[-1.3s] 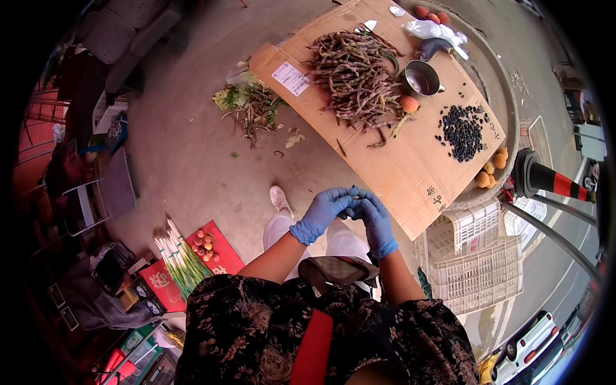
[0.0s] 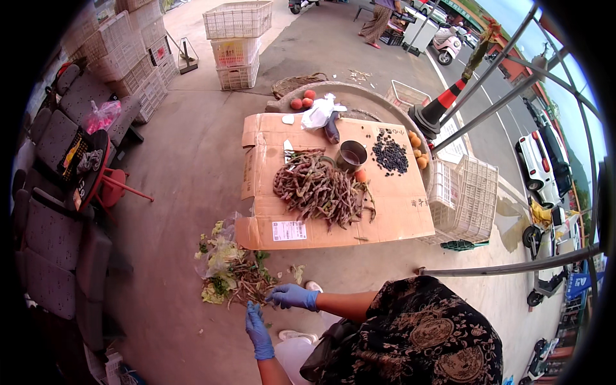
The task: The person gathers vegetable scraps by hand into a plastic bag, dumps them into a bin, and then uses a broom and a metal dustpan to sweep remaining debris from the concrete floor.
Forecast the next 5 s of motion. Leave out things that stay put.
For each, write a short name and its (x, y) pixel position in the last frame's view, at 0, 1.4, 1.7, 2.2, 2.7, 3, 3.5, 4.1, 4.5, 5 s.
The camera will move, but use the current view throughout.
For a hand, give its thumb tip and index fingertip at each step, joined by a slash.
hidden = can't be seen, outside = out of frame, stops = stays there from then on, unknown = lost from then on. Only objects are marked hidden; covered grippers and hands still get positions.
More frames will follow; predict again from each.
clear plastic bag: (223, 248) (223, 248) (223, 248) (229, 237) (222, 238) (215, 239) stops
bunch of leafy scraps and bean pods: (241, 277) (241, 277) (241, 277) (240, 272) (224, 274) (217, 270) (218, 278) (220, 282) (217, 286) (217, 286)
small yellow leaf scrap: hidden hidden hidden hidden hidden (231, 260) (231, 260) (248, 259) (258, 260) (224, 272)
left hand: (251, 310)/(249, 302) (192, 279)/(197, 280) (195, 263)/(195, 258) (227, 272)/(231, 253) (206, 258)/(208, 255) (199, 260)/(200, 254) (224, 270)/(231, 266) (220, 276)/(226, 275) (228, 269)/(232, 265) (230, 265)/(234, 268)
right hand: (272, 297)/(268, 301) (266, 316)/(262, 314) (257, 288)/(257, 286) (245, 276)/(252, 259) (211, 273)/(212, 270) (203, 276)/(204, 271) (236, 266)/(238, 266) (251, 260)/(254, 259) (256, 263)/(257, 265) (226, 274)/(227, 271)

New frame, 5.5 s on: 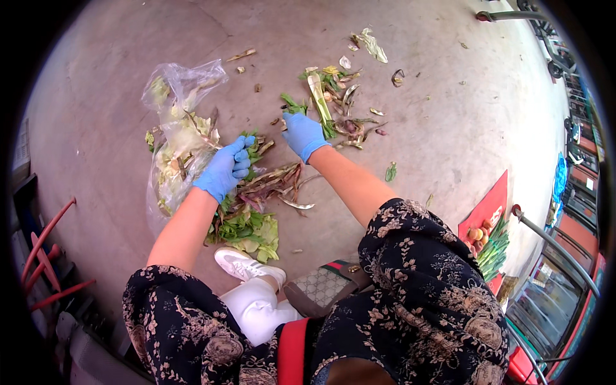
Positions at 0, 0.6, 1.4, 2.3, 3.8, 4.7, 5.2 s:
clear plastic bag: (181, 127) (181, 127) (181, 127) (198, 128) (223, 129) (288, 200) (288, 200)
small brown bean pod: hidden hidden hidden hidden hidden (230, 128) outside
left hand: (241, 137)/(252, 141) (242, 143)/(252, 145) (213, 139)/(227, 142) (206, 178)/(204, 178) (169, 137)/(166, 136) (234, 138)/(237, 134) (321, 13)/(316, 6)
right hand: (284, 132)/(286, 121) (314, 110)/(311, 105) (232, 153)/(231, 141) (220, 168)/(221, 151) (260, 182)/(251, 158) (237, 133)/(232, 127) (342, 5)/outside

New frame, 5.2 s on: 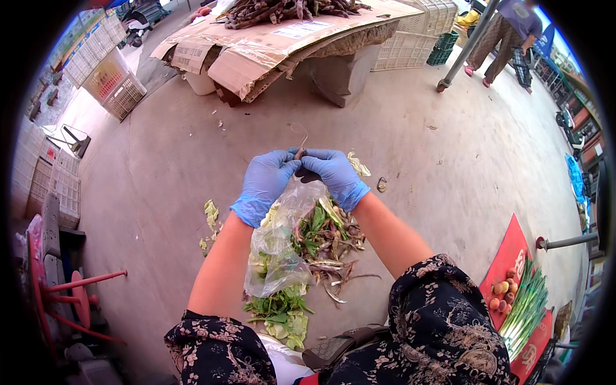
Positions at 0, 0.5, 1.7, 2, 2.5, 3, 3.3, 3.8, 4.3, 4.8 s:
clear plastic bag: (279, 241) (279, 241) (279, 241) (279, 241) (279, 241) (279, 241) (279, 241) (279, 241) (279, 241) (274, 224)
small brown bean pod: (299, 155) (302, 179) (294, 181) (294, 187) (294, 192) (301, 190) (304, 188) hidden hidden hidden
few black beans: hidden hidden hidden hidden hidden (301, 204) (298, 204) (281, 206) (266, 207) hidden
left hand: (297, 164)/(295, 159) (300, 186)/(299, 179) (290, 187)/(293, 187) (289, 189)/(295, 194) (298, 195)/(301, 196) (296, 206)/(306, 192) (293, 204)/(304, 193) (291, 200)/(297, 198) (267, 191)/(275, 201) (259, 258)/(250, 247)
right hand: (303, 158)/(295, 154) (305, 181)/(297, 181) (302, 182)/(295, 182) (300, 188)/(295, 189) (300, 194)/(298, 191) (307, 190)/(303, 191) (309, 188)/(305, 190) (311, 194)/(312, 197) (311, 189)/(305, 192) (288, 275)/(273, 248)

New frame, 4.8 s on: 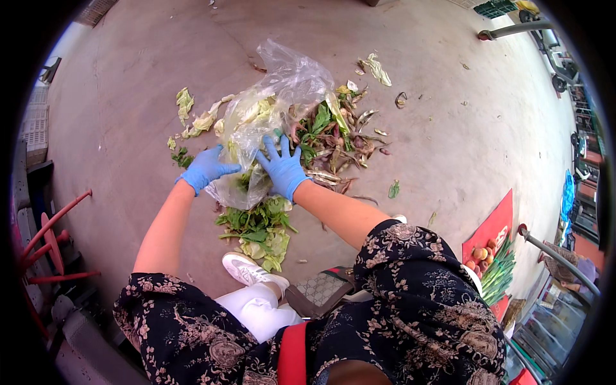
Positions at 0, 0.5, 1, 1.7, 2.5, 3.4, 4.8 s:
clear plastic bag: (265, 120) (240, 93) (243, 150) (263, 199) (271, 199) stops
few black beans: hidden hidden hidden hidden (209, 149) (210, 178) (251, 156)
left hand: (237, 162)/(227, 146) (197, 94)/(200, 102) (191, 140)/(192, 149) (206, 155)/(206, 153) (179, 133)/(215, 124) (210, 163)/(220, 162) (251, 148)/(253, 155)
right hand: (270, 186)/(256, 150) (278, 108)/(288, 106) (305, 138)/(298, 134) (272, 126)/(271, 100) (241, 167)/(241, 160) (278, 131)/(267, 125) (257, 155)/(262, 155)

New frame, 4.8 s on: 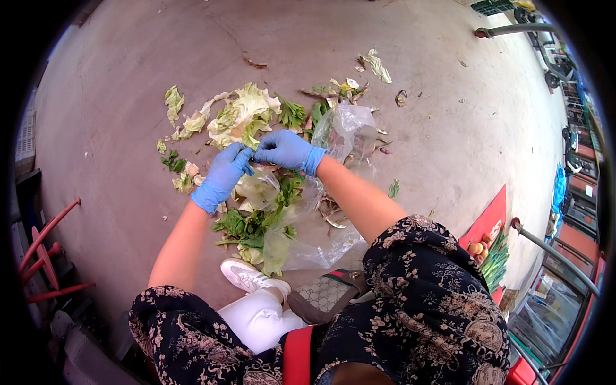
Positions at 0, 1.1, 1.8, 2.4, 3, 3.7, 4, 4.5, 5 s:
clear plastic bag: (313, 202) (325, 211) (298, 211) (285, 219) (259, 195) outside hidden hidden hidden
bunch of leafy scraps and bean pods: (284, 168) (284, 168) (272, 162) (235, 174) (186, 215) hidden hidden hidden hidden
left hand: (252, 150)/(252, 157) (251, 247)/(246, 249) (256, 189)/(250, 188) (219, 177)/(229, 165) (192, 242)/(204, 227) outside/(163, 371) unknown
right hand: (257, 157)/(262, 157) (347, 152)/(371, 119) (292, 138)/(293, 141) (233, 204)/(250, 161) (209, 253)/(206, 172) unknown

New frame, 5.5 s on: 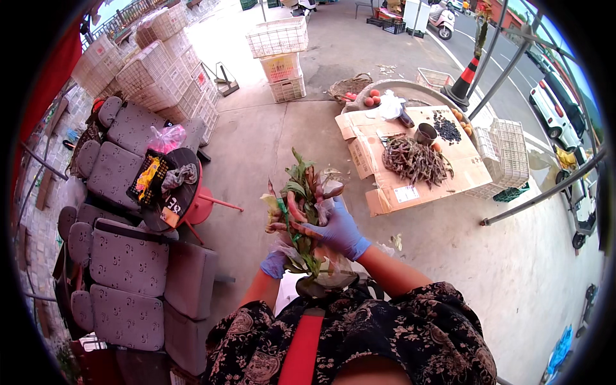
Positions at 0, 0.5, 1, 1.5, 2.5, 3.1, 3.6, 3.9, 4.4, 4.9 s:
clear plastic bag: (322, 221) (269, 171) (254, 117) (241, 77) (216, 49) (220, 36) (237, 21) (238, 20) (223, 17) (205, 19)
bunch of leafy scraps and bean pods: (300, 212) (257, 152) (249, 106) (233, 67) (211, 45) (219, 33) (236, 19) (234, 18) (219, 17) (197, 21)
left hand: (296, 218)/(298, 201) (256, 152)/(264, 143) (246, 113)/(251, 109) (236, 74)/(237, 73) (213, 51)/(214, 51) (222, 38)/(222, 36) (237, 24)/(236, 23) (238, 22)/(235, 21) (219, 20)/(219, 21) (201, 22)/(201, 23)
right hand: (304, 225)/(314, 197) (251, 153)/(271, 130) (246, 106)/(259, 94) (233, 64)/(239, 59) (209, 41)/(217, 41) (217, 30)/(223, 29) (235, 16)/(237, 15) (235, 15)/(236, 15) (219, 14)/(220, 14) (199, 18)/(197, 20)

